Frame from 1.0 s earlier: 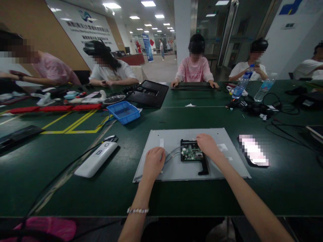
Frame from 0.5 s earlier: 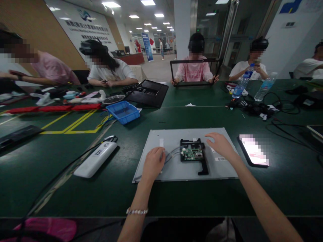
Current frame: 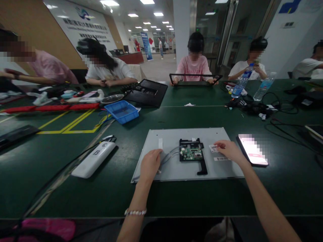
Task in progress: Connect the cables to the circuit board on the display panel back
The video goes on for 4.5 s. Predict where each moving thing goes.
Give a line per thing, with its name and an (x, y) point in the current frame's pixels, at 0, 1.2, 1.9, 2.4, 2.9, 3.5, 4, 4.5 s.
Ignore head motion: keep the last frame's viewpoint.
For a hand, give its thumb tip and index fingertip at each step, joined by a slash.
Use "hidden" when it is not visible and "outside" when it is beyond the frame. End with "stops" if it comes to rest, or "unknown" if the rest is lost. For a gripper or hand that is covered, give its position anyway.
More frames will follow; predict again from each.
small white tape piece: (194, 139) (195, 139) (211, 139) (211, 139) (211, 139) (211, 139) (210, 138) (185, 137)
left hand: (159, 155)/(164, 151) (160, 153)/(164, 150) (163, 153)/(166, 148) (191, 156)/(187, 135) (187, 161)/(185, 137) stops
right hand: (218, 149)/(214, 146) (197, 138)/(194, 139) (216, 141)/(212, 138) (211, 144)/(209, 136) (217, 147)/(216, 140) (216, 143)/(215, 136) (213, 140)/(210, 139) (190, 139)/(187, 140)

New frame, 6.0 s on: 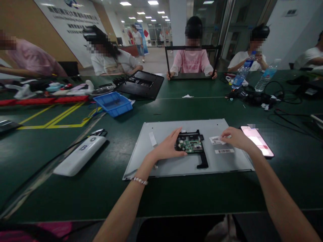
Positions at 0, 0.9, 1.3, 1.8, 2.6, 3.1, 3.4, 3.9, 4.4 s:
long white tape strip: (152, 139) (152, 139) (152, 139) (152, 139) (153, 137) (156, 136) (163, 150) (165, 150) (166, 152)
small white tape piece: (221, 138) (206, 146) (204, 145) (206, 146) stops
left hand: (185, 154)/(183, 127) (200, 155)/(203, 143) (203, 156)/(206, 147) (202, 156)/(205, 148) (154, 137)/(154, 130) (156, 133)/(157, 133) (165, 146)/(165, 146) (164, 144)/(163, 143) (166, 141)/(167, 137)
right hand: (221, 138)/(220, 139) (207, 144)/(204, 146) (205, 146)/(202, 145) (209, 145)/(206, 145) (210, 139)/(206, 140) (204, 140)/(198, 137) (179, 171)/(173, 151) (174, 182)/(167, 163) (173, 186)/(168, 168)

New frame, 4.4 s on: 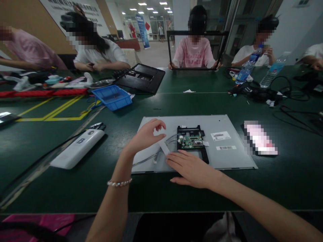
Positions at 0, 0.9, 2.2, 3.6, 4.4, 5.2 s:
long white tape strip: (164, 147) (165, 151) hidden (150, 137) stops
small white tape piece: (184, 126) (184, 126) (184, 126) (184, 126) (207, 125) (198, 126)
small white tape piece: (206, 143) (206, 143) (220, 132) hidden hidden hidden
left hand: (164, 136)/(166, 132) (166, 152)/(165, 146) (162, 136)/(159, 138) (184, 149)/(186, 136) (185, 150)/(187, 137) (185, 151)/(182, 126)
right hand: (170, 183)/(166, 163) (184, 164)/(175, 153) (220, 132)/(218, 130) (215, 132)/(212, 127) (208, 129)/(207, 125) (195, 128)/(195, 131)

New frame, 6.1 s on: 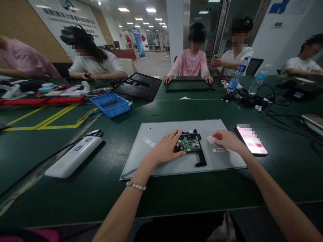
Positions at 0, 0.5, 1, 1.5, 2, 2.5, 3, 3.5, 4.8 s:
long white tape strip: (149, 142) (149, 142) (149, 142) (149, 142) (149, 142) (152, 143) (157, 139) (163, 151) (166, 155)
small white tape piece: (214, 138) (207, 141) (202, 143) (202, 143) stops
left hand: (184, 153)/(182, 131) (185, 152)/(184, 131) (200, 150)/(204, 144) (199, 150)/(204, 145) (154, 134)/(151, 126) (149, 137)/(149, 137) (149, 135)/(150, 133) (156, 145)/(157, 140) (168, 156)/(166, 155)
right hand: (215, 141)/(213, 139) (210, 140)/(207, 140) (204, 143)/(202, 143) (204, 144)/(203, 144) (206, 142)/(203, 143) (208, 142)/(205, 143) (206, 143)/(203, 144) (206, 143)/(203, 145) (211, 141)/(207, 140)

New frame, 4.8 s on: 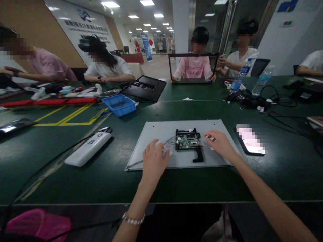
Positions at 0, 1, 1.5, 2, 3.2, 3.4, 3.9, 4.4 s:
long white tape strip: (166, 150) (149, 133) (149, 138) (150, 143) stops
small white tape piece: (191, 130) (191, 130) (191, 130) (191, 130) (191, 130) (191, 130) (205, 128) (192, 128)
small white tape piece: (201, 143) (213, 137) hidden hidden hidden hidden hidden hidden
left hand: (167, 151)/(165, 150) (150, 144)/(155, 142) (159, 149)/(160, 147) (181, 132)/(182, 127) (182, 137)/(182, 126) stops
right hand: (207, 139)/(204, 138) (217, 139)/(210, 137) (207, 135)/(203, 131) (193, 129)/(190, 130) (213, 136)/(210, 133) (210, 132)/(207, 129) (208, 130)/(206, 130) (193, 128)/(191, 128)

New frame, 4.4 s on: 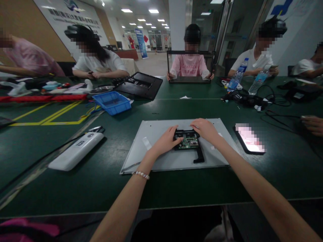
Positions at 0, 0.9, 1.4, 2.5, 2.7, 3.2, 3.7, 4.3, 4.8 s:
small white tape piece: hidden hidden (213, 136) (203, 141) stops
left hand: (182, 138)/(180, 126) (182, 137)/(180, 125) (197, 150)/(200, 139) (196, 151)/(200, 137) (196, 151)/(201, 139) (195, 151)/(201, 145) (195, 150)/(202, 145) (147, 139)/(147, 132) (145, 135)/(146, 135)
right hand: (193, 127)/(191, 127) (202, 130)/(199, 126) (215, 138)/(213, 136) (207, 142)/(205, 141) (204, 141)/(203, 142) (203, 143)/(201, 142) (203, 142)/(201, 141) (208, 138)/(204, 138) (208, 138)/(204, 139)

